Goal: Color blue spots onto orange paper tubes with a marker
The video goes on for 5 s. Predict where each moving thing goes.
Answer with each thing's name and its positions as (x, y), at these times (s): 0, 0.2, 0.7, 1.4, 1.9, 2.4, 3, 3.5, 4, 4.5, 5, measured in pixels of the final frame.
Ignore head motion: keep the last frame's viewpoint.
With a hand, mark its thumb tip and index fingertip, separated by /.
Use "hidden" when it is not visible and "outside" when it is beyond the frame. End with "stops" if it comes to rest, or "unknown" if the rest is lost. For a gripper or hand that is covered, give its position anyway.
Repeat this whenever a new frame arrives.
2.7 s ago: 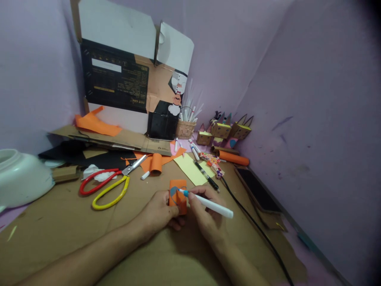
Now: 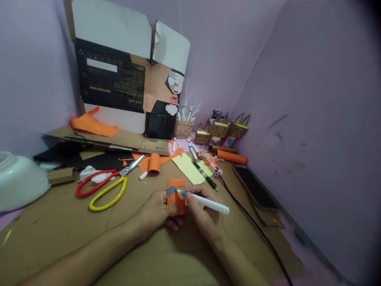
right hand: (188, 193)/(186, 196) (188, 193)/(186, 195) (186, 195)/(184, 199) (188, 193)/(186, 197) (187, 195)/(184, 198) (186, 193)/(184, 196) (190, 195)/(188, 197) (189, 195)/(186, 198) (184, 201)/(181, 203) (190, 195)/(189, 199) (188, 196)/(186, 198)

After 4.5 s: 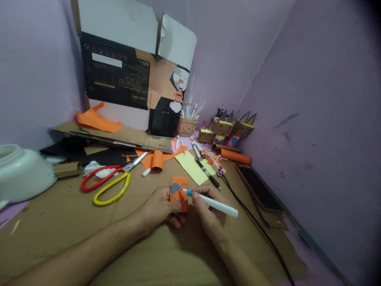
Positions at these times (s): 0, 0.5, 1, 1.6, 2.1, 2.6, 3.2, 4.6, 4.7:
orange paper tube with blue design: (179, 194) (179, 194) (179, 194) (179, 194) (179, 194) (179, 194) (179, 195) (181, 199) (181, 202)
white marker with blue tip: (210, 202) (208, 202) (203, 206) (209, 201) (207, 204) (204, 206) (206, 204) (210, 203) (214, 199)
left hand: (191, 208)/(186, 201) (192, 208)/(187, 202) (191, 209)/(187, 204) (188, 210)/(185, 201) (192, 210)/(187, 203) (191, 211)/(187, 204) (193, 209)/(187, 204) (185, 216)/(185, 212) (183, 216)/(181, 214)
right hand: (193, 193)/(192, 197) (192, 194)/(189, 196) (186, 200)/(184, 202) (193, 192)/(191, 194) (189, 195)/(188, 198) (186, 200)/(185, 203) (189, 195)/(187, 198) (192, 195)/(189, 194) (196, 191)/(193, 192)

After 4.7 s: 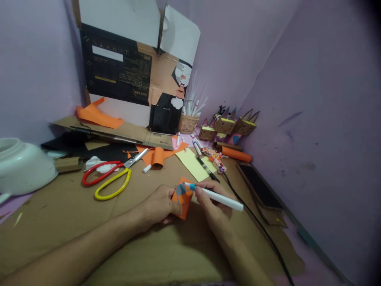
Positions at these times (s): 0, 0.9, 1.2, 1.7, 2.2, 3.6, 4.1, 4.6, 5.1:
orange paper tube with blue design: (182, 198) (182, 200) (182, 200) (182, 200) (182, 200) (182, 199) (182, 197) (177, 189) (178, 191)
left hand: (183, 212)/(182, 210) (182, 214)/(182, 214) (181, 215)/(184, 211) (183, 214)/(183, 211) (182, 215)/(183, 212) (187, 213)/(183, 209) (185, 211)/(183, 207) (186, 203)/(185, 198) (188, 205)/(187, 201)
right hand: (196, 188)/(194, 188) (193, 191)/(191, 197) (192, 192)/(189, 198) (193, 190)/(191, 196) (193, 191)/(190, 196) (194, 189)/(192, 197) (196, 187)/(193, 195) (202, 185)/(199, 191) (194, 188)/(190, 190)

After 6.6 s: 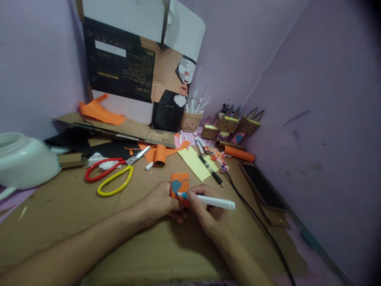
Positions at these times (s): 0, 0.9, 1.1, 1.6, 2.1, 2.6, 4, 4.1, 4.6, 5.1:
white marker with blue tip: (207, 200) (211, 196) (209, 197) (211, 196) (210, 196) (208, 198) (208, 199) (208, 198) (213, 195) (209, 197)
right hand: (189, 194)/(185, 199) (195, 187)/(191, 193) (192, 189)/(189, 196) (194, 188)/(192, 194) (193, 189)/(190, 193) (191, 192)/(188, 197) (190, 191)/(187, 195) (190, 192)/(187, 195) (197, 186)/(194, 193) (192, 189)/(189, 196)

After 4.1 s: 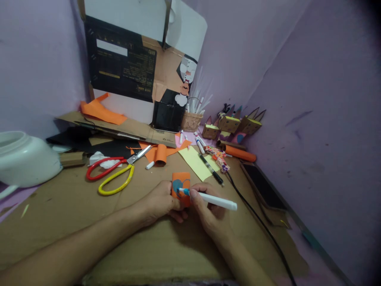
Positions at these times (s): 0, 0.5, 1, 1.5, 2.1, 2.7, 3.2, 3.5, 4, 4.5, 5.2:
white marker with blue tip: (209, 198) (214, 195) (210, 197) (208, 199) (209, 199) (219, 193) (213, 193) (213, 193) (211, 196) (209, 198) (215, 196)
right hand: (191, 192)/(187, 194) (198, 185)/(195, 192) (193, 189)/(190, 195) (190, 192)/(187, 198) (191, 192)/(187, 198) (202, 184)/(199, 190) (198, 185)/(195, 190) (198, 184)/(195, 189) (195, 188)/(192, 194) (191, 191)/(188, 197) (198, 187)/(196, 194)

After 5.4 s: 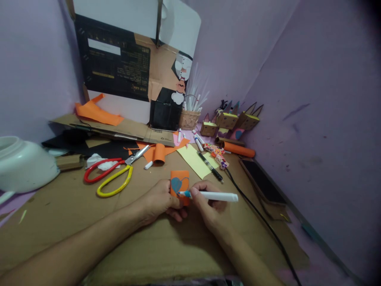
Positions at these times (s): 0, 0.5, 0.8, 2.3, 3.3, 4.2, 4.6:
white marker with blue tip: (209, 195) (208, 194) (211, 192) (211, 193) (209, 194) (213, 189) (215, 189)
right hand: (191, 188)/(189, 196) (191, 187)/(189, 194) (195, 185)/(193, 191) (195, 185)/(193, 191) (192, 187)/(189, 195) (196, 179)/(194, 185) (199, 181)/(197, 186)

